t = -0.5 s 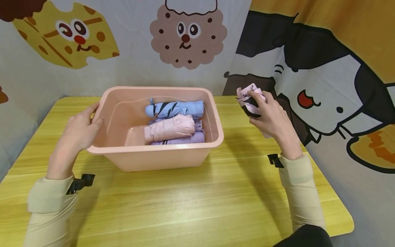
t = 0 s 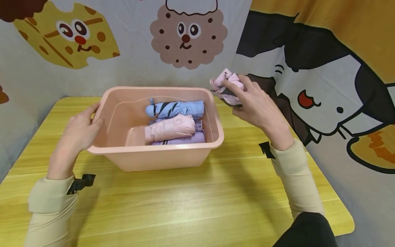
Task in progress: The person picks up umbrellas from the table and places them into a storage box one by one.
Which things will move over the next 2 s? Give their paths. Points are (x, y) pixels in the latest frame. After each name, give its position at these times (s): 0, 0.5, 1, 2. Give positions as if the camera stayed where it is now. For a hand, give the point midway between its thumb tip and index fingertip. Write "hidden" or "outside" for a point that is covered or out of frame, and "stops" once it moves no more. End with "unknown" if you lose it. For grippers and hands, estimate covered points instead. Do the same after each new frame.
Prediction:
pink folded umbrella with black lining: (230, 89) (206, 84) (185, 85) (167, 112)
right hand: (231, 96) (207, 92) (187, 93) (167, 114)

